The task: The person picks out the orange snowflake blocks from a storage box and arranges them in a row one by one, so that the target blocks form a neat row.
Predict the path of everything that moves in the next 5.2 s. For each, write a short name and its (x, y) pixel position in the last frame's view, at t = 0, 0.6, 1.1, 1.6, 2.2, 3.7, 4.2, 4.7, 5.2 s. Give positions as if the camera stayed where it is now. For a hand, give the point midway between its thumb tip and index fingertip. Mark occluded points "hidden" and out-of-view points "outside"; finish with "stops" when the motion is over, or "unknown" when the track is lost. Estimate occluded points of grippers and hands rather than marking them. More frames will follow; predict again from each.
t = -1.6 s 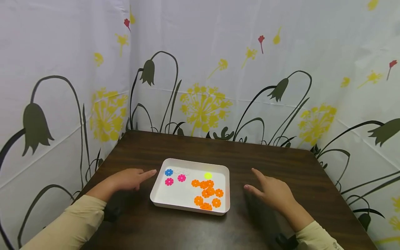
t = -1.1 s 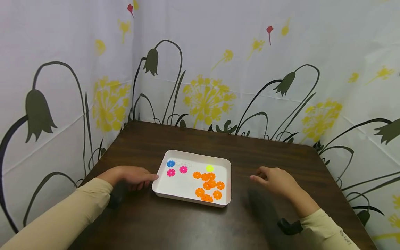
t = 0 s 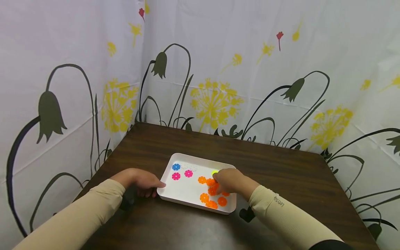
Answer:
orange snowflake block: (216, 187) (214, 185) (231, 174) (254, 180) (248, 183) hidden hidden hidden (244, 183)
orange snowflake block: (217, 183) (217, 183) (217, 183) (217, 183) (217, 183) (217, 183) (215, 184) (220, 180) (227, 172)
right hand: (209, 188) (207, 189) (222, 172) (245, 177) (239, 181) (208, 180) (207, 184) (211, 180) (217, 172)

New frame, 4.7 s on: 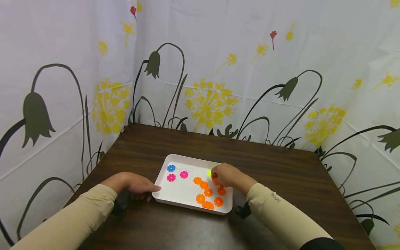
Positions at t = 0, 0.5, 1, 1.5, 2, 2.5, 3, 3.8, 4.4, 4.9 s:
orange snowflake block: (216, 181) (222, 172) (242, 171) (250, 182) stops
right hand: (206, 181) (213, 173) (233, 169) (241, 180) (240, 181) (237, 173) (218, 172) (210, 185) (211, 188) (212, 189)

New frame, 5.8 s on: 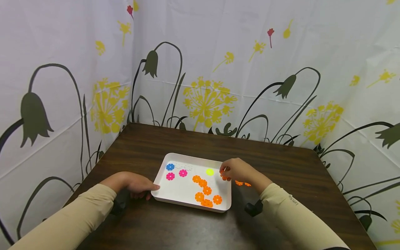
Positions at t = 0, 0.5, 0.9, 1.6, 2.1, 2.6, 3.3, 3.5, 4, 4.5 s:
orange snowflake block: (224, 175) (240, 169) (254, 171) (256, 182) stops
right hand: (213, 174) (229, 168) (243, 169) (246, 179) (247, 179) (247, 180) (233, 166) (220, 165) (198, 175) (194, 182)

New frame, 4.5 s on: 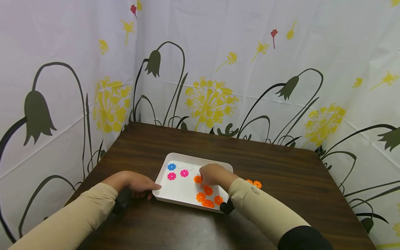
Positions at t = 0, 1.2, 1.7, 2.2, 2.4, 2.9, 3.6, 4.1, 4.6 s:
orange snowflake block: (204, 183) (224, 172) (244, 171) (266, 181) (267, 182) (266, 185) stops
right hand: (196, 182) (213, 171) (233, 169) (255, 178) (256, 180) (257, 182) (244, 165) (216, 162) (197, 168)

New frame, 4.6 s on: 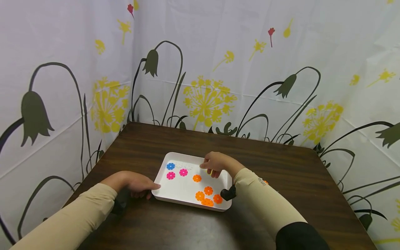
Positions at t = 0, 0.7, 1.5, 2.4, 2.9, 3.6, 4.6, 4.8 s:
orange snowflake block: (197, 178) (196, 178) (196, 171) (225, 162) (260, 169) (273, 184) stops
right hand: (196, 167) (189, 178) (188, 176) (215, 162) (249, 167) (263, 181) (237, 161) (222, 162)

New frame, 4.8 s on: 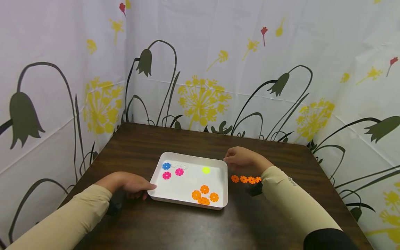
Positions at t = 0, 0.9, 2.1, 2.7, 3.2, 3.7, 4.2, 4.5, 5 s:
orange snowflake block: (204, 189) (204, 189) (214, 173) (233, 163) (259, 167) (277, 181) stops
right hand: (217, 160) (195, 188) (204, 172) (224, 163) (248, 166) (266, 179) (264, 179) (265, 176) (239, 162)

